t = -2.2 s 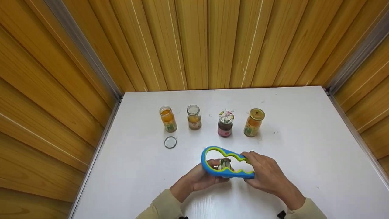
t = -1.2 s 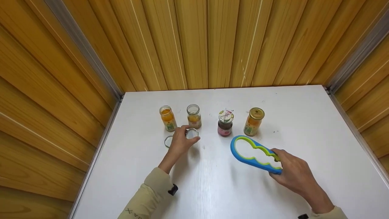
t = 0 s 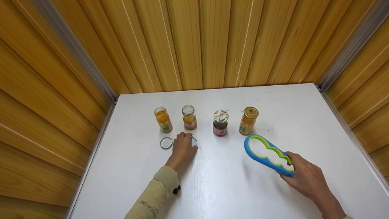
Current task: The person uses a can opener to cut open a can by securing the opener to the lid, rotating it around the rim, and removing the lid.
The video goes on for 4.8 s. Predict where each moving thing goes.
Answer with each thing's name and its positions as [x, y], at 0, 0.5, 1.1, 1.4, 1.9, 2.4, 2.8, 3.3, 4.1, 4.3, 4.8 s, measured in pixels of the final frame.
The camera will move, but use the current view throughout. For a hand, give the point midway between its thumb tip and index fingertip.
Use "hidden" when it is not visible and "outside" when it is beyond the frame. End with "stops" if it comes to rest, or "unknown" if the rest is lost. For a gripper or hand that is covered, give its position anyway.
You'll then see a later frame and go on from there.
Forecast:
blue and green jar opener: [269, 156] [273, 156] [278, 155] [280, 156] [282, 156] [285, 156] [282, 155] [267, 152] [238, 152] [234, 154] [228, 157]
dark jar with pink label: [220, 126] [220, 126] [220, 126] [220, 126] [220, 125] [220, 125] [221, 129] [221, 141] [224, 159] [225, 163] [228, 167]
white floral-patterned lid: [221, 116] [221, 116] [221, 116] [220, 116] [220, 116] [221, 116] [221, 121] [222, 133] [226, 151] [228, 155] [230, 158]
left hand: [197, 143] [201, 135] [216, 123] [221, 122] [225, 120] [227, 121] [226, 125] [228, 138] [234, 158] [236, 163] [237, 164]
right hand: [286, 167] [290, 167] [294, 167] [296, 168] [298, 169] [300, 169] [297, 167] [283, 164] [256, 160] [250, 161] [246, 164]

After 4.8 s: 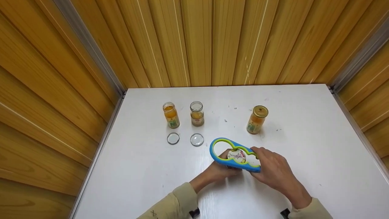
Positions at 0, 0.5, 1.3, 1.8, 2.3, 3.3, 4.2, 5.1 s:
blue and green jar opener: [235, 155] [233, 156] [231, 155] [229, 151] [230, 151] [236, 162] [273, 154] [287, 156]
dark jar with pink label: [235, 165] hidden hidden hidden hidden hidden [229, 143] [224, 115]
white floral-patterned lid: [237, 156] [236, 156] [235, 155] [233, 152] [234, 152] [239, 161] [275, 155] [288, 156]
left hand: [244, 163] [244, 163] [242, 162] [241, 155] [240, 159] unknown
right hand: [253, 163] [251, 165] [252, 165] [250, 165] [252, 166] [256, 160] [288, 161] [302, 166]

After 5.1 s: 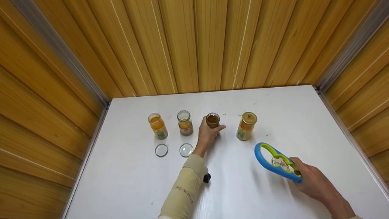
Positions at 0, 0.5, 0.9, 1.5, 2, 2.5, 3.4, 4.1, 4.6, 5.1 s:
blue and green jar opener: [278, 162] [282, 162] [283, 161] [276, 159] [265, 155] [250, 154] [231, 167] [228, 171] [239, 165] [255, 164]
white floral-patterned lid: [280, 162] [283, 162] [285, 161] [278, 160] [266, 157] [252, 156] [233, 169] [230, 173] [226, 179] [213, 156]
left hand: [222, 123] [220, 119] [218, 120] [210, 127] [218, 141] [236, 151] [232, 162] [233, 168] [231, 170] [219, 154]
right hand: [293, 173] [297, 173] [298, 173] [292, 169] [281, 163] [266, 161] [247, 172] [242, 175] [253, 170] [271, 172]

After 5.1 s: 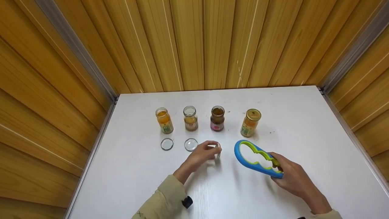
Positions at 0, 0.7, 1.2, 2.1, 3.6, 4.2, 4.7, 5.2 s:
blue and green jar opener: [258, 159] [270, 160] [274, 160] [284, 161] [297, 156] [297, 151] [288, 148] [272, 143]
white floral-patterned lid: [218, 150] [220, 141] [218, 144] stops
orange jar with green label: [250, 124] [250, 124] [250, 124] [250, 124] [251, 124] [250, 125] [249, 132] [246, 143]
gold metal lid: [253, 114] [253, 114] [253, 114] [253, 114] [253, 115] [253, 117] [252, 125] [249, 137]
left hand: [223, 148] [227, 142] [225, 145] [227, 139] [255, 121] [257, 123] [257, 132] [256, 143]
right hand: [274, 167] [285, 169] [289, 170] [301, 171] [313, 168] [311, 164] [303, 159] [288, 153]

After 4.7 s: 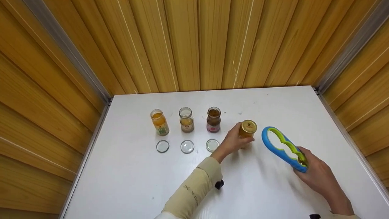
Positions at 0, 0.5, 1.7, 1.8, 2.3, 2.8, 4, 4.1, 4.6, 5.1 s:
blue and green jar opener: [284, 149] [268, 144] [240, 149] [240, 149] [239, 149] [238, 152] [238, 168] [238, 169] [237, 177] [233, 187]
orange jar with green label: [246, 134] [243, 145] [239, 158] [239, 158] [238, 158] hidden hidden hidden [238, 186] [237, 190]
gold metal lid: [249, 127] [246, 139] [243, 150] [243, 150] [242, 150] [241, 154] [243, 169] [243, 170] [241, 177] [238, 186]
left hand: [254, 133] [252, 145] [249, 156] [249, 156] [249, 156] [250, 160] [251, 181] [251, 182] [246, 187] unknown
right hand: [300, 161] [284, 155] [259, 157] [259, 157] [261, 159] [259, 171] [265, 178] [265, 178] [262, 180] [256, 186]

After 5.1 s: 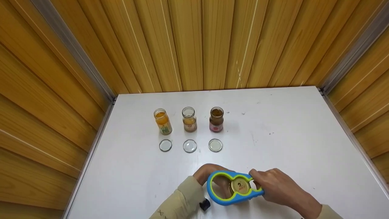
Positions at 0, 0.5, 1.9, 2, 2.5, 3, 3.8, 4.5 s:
blue and green jar opener: [235, 187] [251, 172] [302, 148] [302, 148] [305, 148] [308, 149] stops
orange jar with green label: [239, 190] [238, 193] [244, 161] [245, 157] [247, 143] [246, 131] [248, 119] [247, 117]
gold metal lid: [240, 186] [255, 173] [305, 150] [305, 150] [307, 150] [310, 150] stops
right hand: [258, 186] [271, 178] [322, 167] [322, 167] [324, 167] stops

